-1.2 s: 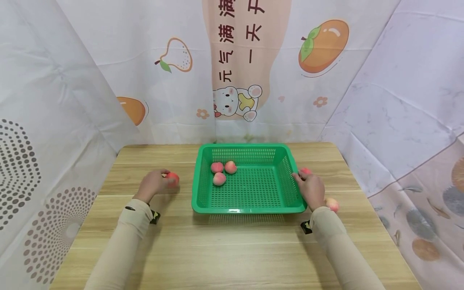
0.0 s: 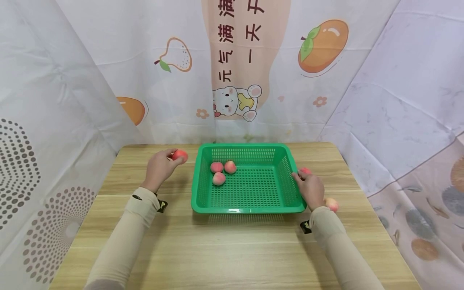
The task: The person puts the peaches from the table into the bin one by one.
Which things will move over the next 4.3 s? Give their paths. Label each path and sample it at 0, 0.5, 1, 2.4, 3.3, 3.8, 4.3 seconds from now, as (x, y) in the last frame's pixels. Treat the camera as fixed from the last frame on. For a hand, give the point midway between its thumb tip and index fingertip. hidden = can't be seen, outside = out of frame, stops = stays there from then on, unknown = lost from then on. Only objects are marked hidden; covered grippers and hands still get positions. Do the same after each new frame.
red peach: (181, 156) (188, 151) (198, 147) (225, 149) (232, 164) (233, 174) (233, 180)
left hand: (183, 154) (192, 149) (203, 145) (231, 148) (236, 163) (239, 174) (236, 180)

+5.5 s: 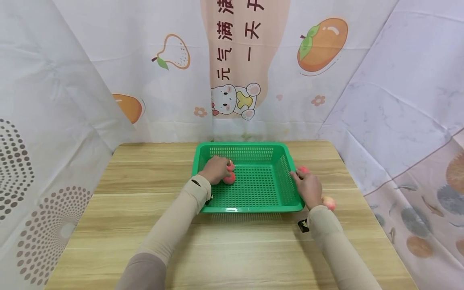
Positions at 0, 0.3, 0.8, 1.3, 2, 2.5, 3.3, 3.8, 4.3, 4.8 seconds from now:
left hand: (235, 170) (235, 165) (229, 154) (219, 152) (204, 153) (198, 160) (199, 166) stops
right hand: (299, 171) (300, 171) (299, 171) (299, 171) (299, 171) (299, 171) (300, 171) (300, 171) (306, 168) (313, 170)

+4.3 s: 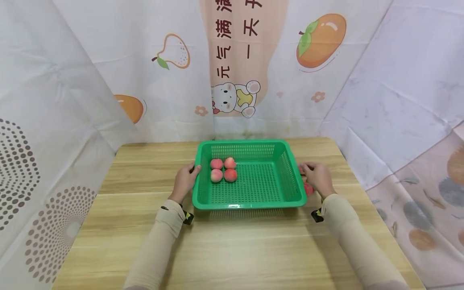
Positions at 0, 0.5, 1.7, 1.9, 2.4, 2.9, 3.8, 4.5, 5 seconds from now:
pink peach: (302, 168) (302, 168) (304, 168) (305, 168) (304, 168) (304, 168) (307, 158) (304, 146) (295, 140)
right hand: (307, 164) (315, 166) (310, 166) (309, 165) (308, 167) (308, 166) (311, 156) (308, 145) (299, 139)

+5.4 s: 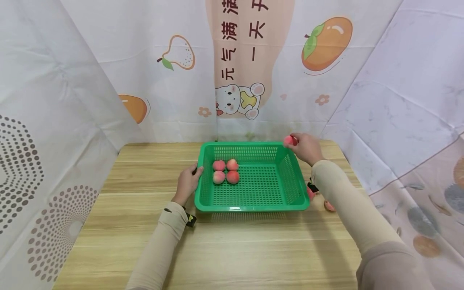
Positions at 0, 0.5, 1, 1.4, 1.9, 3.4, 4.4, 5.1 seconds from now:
pink peach: (289, 142) (278, 144) (269, 151) (263, 158) (255, 163) (253, 166) stops
right hand: (293, 140) (282, 143) (272, 153) (265, 158) (258, 164) (262, 155) (291, 141) (310, 152)

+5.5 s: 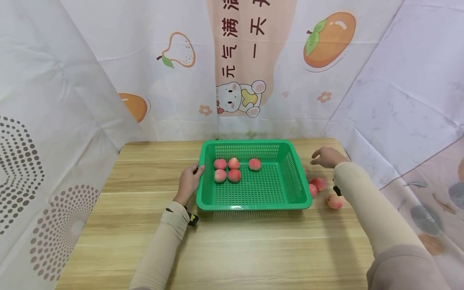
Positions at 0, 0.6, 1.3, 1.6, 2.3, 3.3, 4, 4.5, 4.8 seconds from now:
pink peach: (318, 184) (318, 184) (317, 184) (314, 182) (314, 183) (316, 170) (316, 155) (306, 151) (299, 149)
right hand: (318, 161) (325, 177) (323, 184) (321, 182) (320, 182) (320, 171) (320, 155) (310, 150) (303, 149)

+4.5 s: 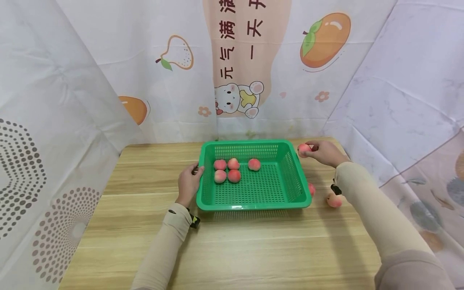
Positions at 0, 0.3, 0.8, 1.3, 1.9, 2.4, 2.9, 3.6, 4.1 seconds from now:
pink peach: (304, 150) (298, 148) (287, 148) (277, 151) (273, 157) (270, 163) stops
right hand: (309, 149) (301, 148) (289, 149) (280, 151) (277, 158) (278, 164) (276, 166) (277, 165) (277, 162)

